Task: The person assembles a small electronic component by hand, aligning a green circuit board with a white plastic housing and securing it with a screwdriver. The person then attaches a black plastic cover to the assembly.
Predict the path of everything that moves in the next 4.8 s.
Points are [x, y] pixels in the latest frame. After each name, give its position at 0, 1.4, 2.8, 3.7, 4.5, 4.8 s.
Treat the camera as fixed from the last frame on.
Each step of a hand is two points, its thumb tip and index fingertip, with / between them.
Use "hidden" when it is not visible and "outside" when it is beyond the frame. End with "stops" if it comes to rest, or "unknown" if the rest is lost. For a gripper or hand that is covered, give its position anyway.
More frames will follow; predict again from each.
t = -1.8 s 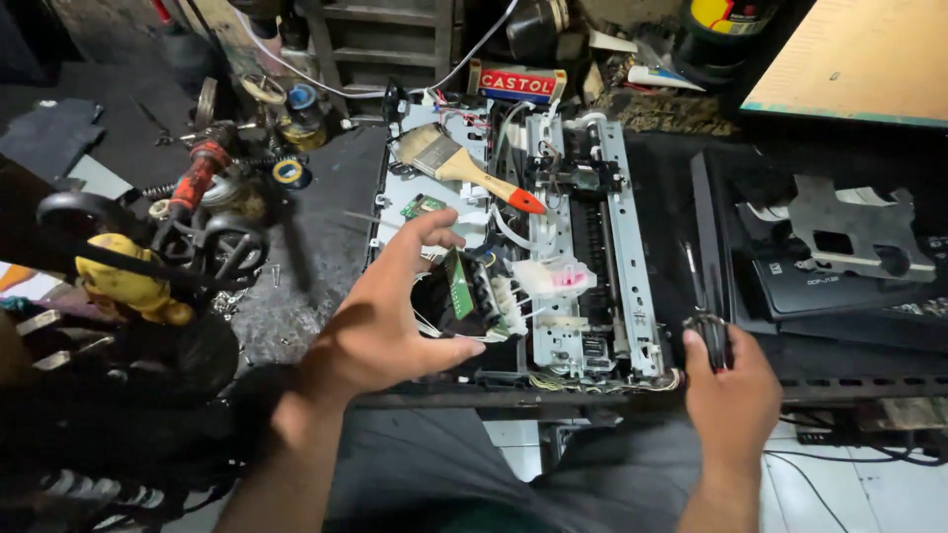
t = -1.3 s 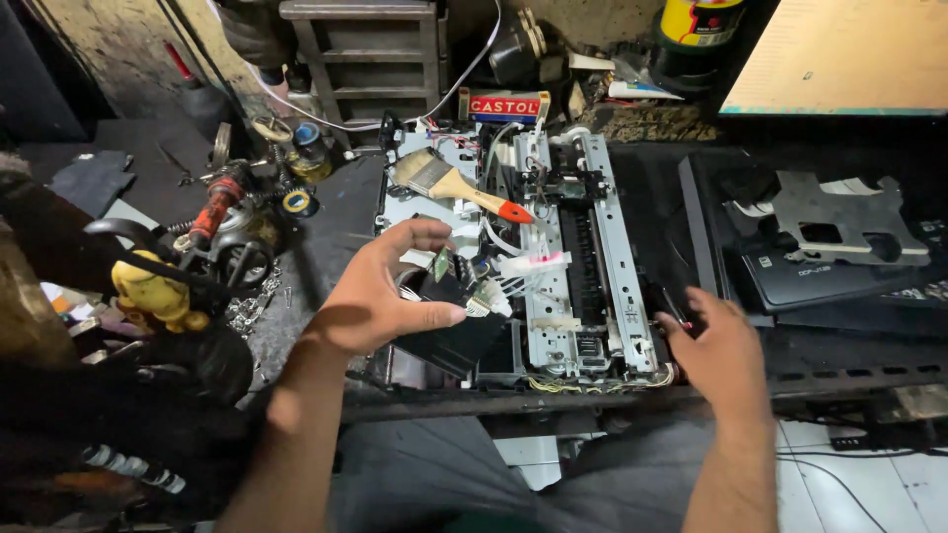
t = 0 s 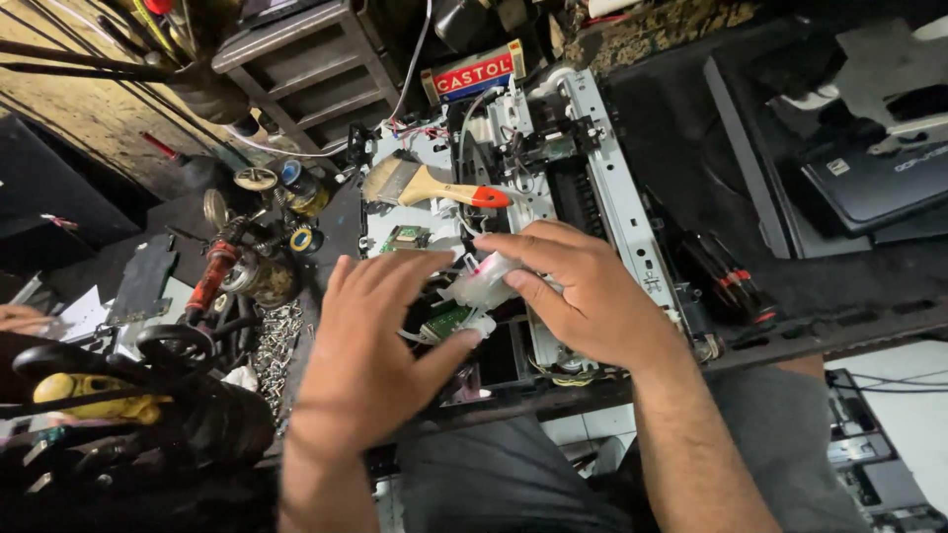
black ink cartridge holder with green circuit board and white housing: [459, 314] [458, 303] [463, 301] stops
left hand: [479, 336]/[450, 251] [465, 308]/[467, 263] [473, 303]/[474, 265] [467, 299]/[476, 265] [467, 290]/[478, 261] [485, 297]/[475, 262]
right hand: [512, 276]/[478, 240] [498, 258]/[483, 257] [495, 277]/[495, 273] [482, 289]/[492, 271] [492, 285]/[489, 261] [488, 281]/[481, 256]

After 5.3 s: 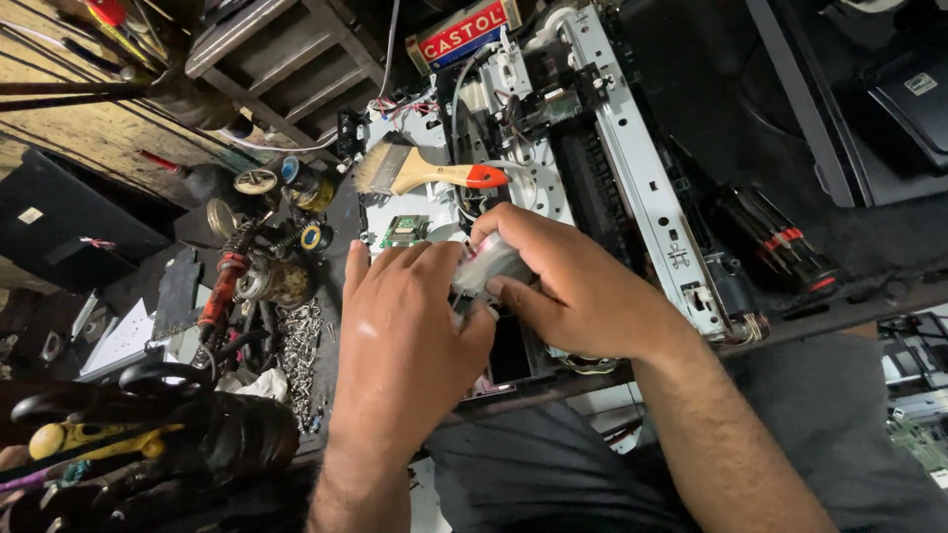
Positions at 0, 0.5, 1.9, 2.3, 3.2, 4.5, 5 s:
black ink cartridge holder with green circuit board and white housing: [468, 293] [463, 293] [479, 287] [476, 290] [463, 296] [418, 331] [381, 342]
left hand: [475, 298]/[455, 287] [461, 299]/[460, 275] [479, 312]/[452, 249] [478, 317]/[453, 253] [484, 297]/[456, 244] [448, 385]/[400, 331] [438, 385]/[368, 353]
right hand: [482, 282]/[473, 255] [485, 289]/[476, 263] [491, 272]/[466, 250] [489, 277]/[465, 244] [488, 276]/[466, 247] [502, 348]/[498, 326] [459, 381]/[443, 210]

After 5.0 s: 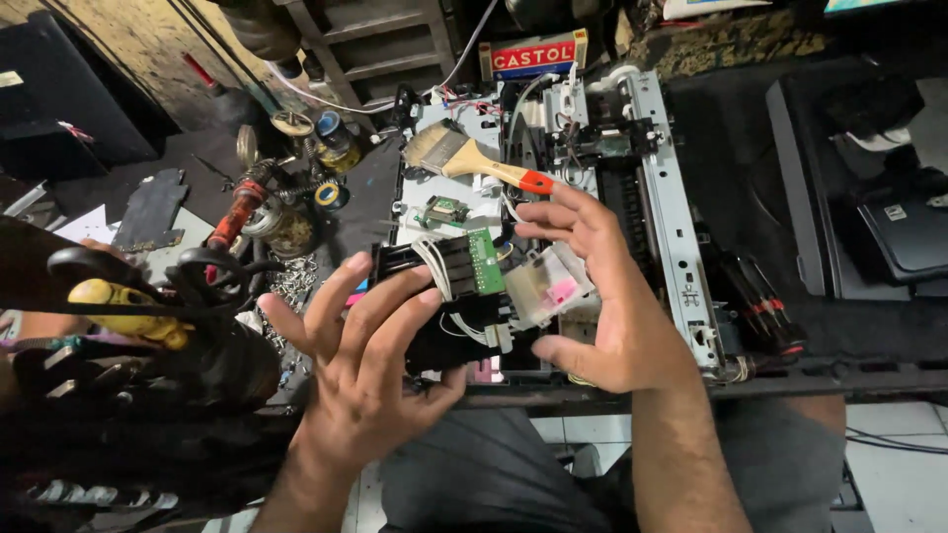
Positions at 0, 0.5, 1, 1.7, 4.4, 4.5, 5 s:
black ink cartridge holder with green circuit board and white housing: [452, 293] [448, 292] [454, 278] [448, 294] [404, 270] [396, 264] [395, 264]
left hand: [476, 352]/[432, 302] [490, 355]/[430, 268] [458, 337]/[370, 262] [420, 307]/[425, 285] [365, 275]/[372, 234] [357, 273]/[369, 238] [361, 301]/[333, 285]
right hand: [531, 341]/[551, 189] [516, 333]/[547, 188] [519, 328]/[545, 189] [516, 331]/[544, 191] [608, 376]/[616, 311] [556, 383]/[570, 342] [478, 314]/[489, 263]

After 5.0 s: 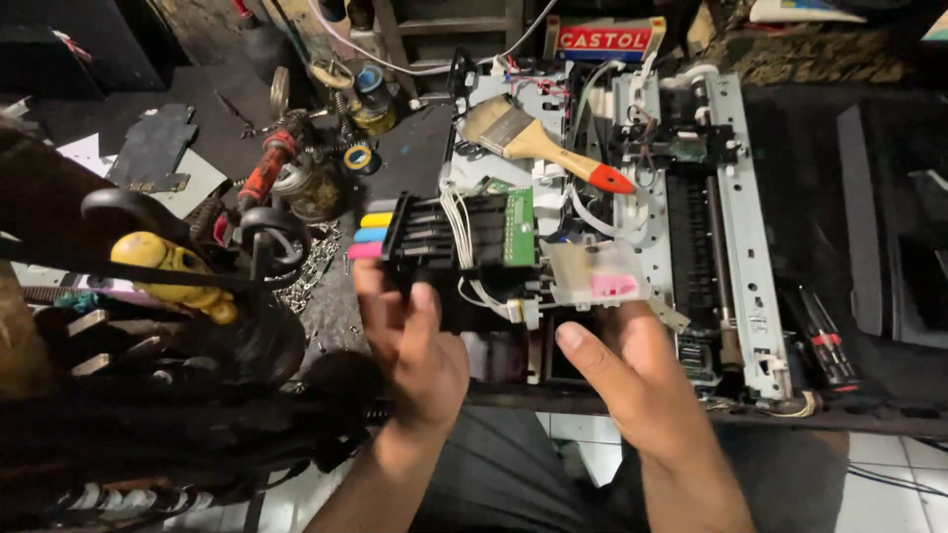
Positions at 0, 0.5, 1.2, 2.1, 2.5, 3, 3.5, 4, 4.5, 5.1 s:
black ink cartridge holder with green circuit board and white housing: [467, 255] [462, 234] [525, 257] [524, 242] [507, 246] [497, 244] [497, 239] [506, 233] [519, 235] [528, 241]
left hand: [423, 291]/[388, 268] [407, 249]/[377, 207] [490, 227]/[468, 181] [474, 243]/[403, 146] [458, 261]/[372, 186] [422, 272]/[437, 203] [406, 260]/[461, 193] [415, 253]/[450, 190] [450, 230]/[449, 170] [482, 228]/[461, 165]
right hand: [565, 324]/[569, 265] [593, 319]/[616, 279] [597, 294]/[623, 217] [546, 330]/[609, 215] [546, 325]/[603, 224] [534, 330]/[603, 225] [527, 324]/[599, 233] [527, 325]/[601, 233] [540, 327]/[593, 225] [538, 320]/[598, 223]

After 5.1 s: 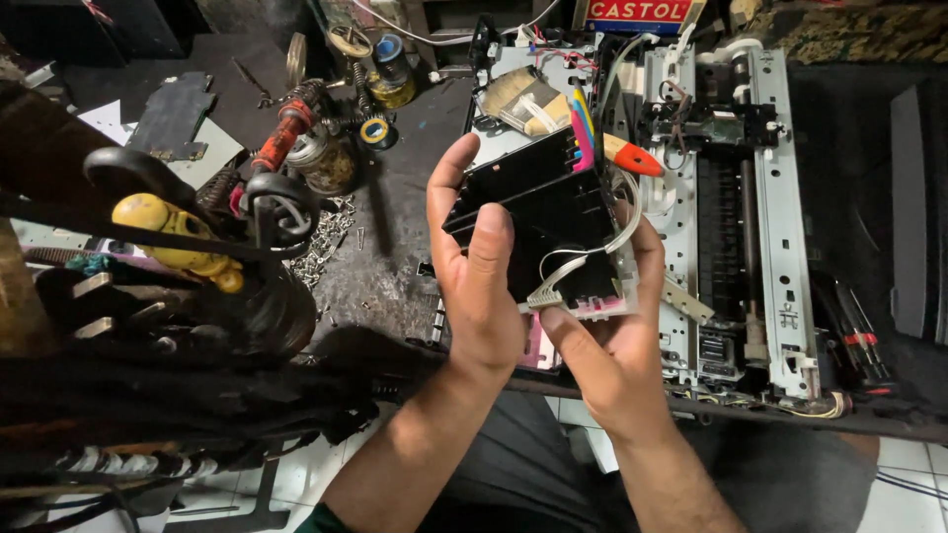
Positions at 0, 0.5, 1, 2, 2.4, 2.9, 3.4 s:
black ink cartridge holder with green circuit board and white housing: [541, 225] [523, 212] [530, 211] [546, 233] [544, 214] [536, 200] [578, 311]
left hand: [491, 209]/[474, 141] [443, 224]/[456, 148] [452, 218]/[468, 146] [486, 223]/[494, 165] [466, 181]/[504, 151] [458, 178]/[494, 145] [566, 362]/[535, 195]
right hand: [548, 308]/[618, 208] [554, 306]/[638, 202] [544, 307]/[624, 207] [562, 339]/[630, 198] [572, 318]/[637, 200] [582, 318]/[645, 201] [747, 281]/[650, 210]

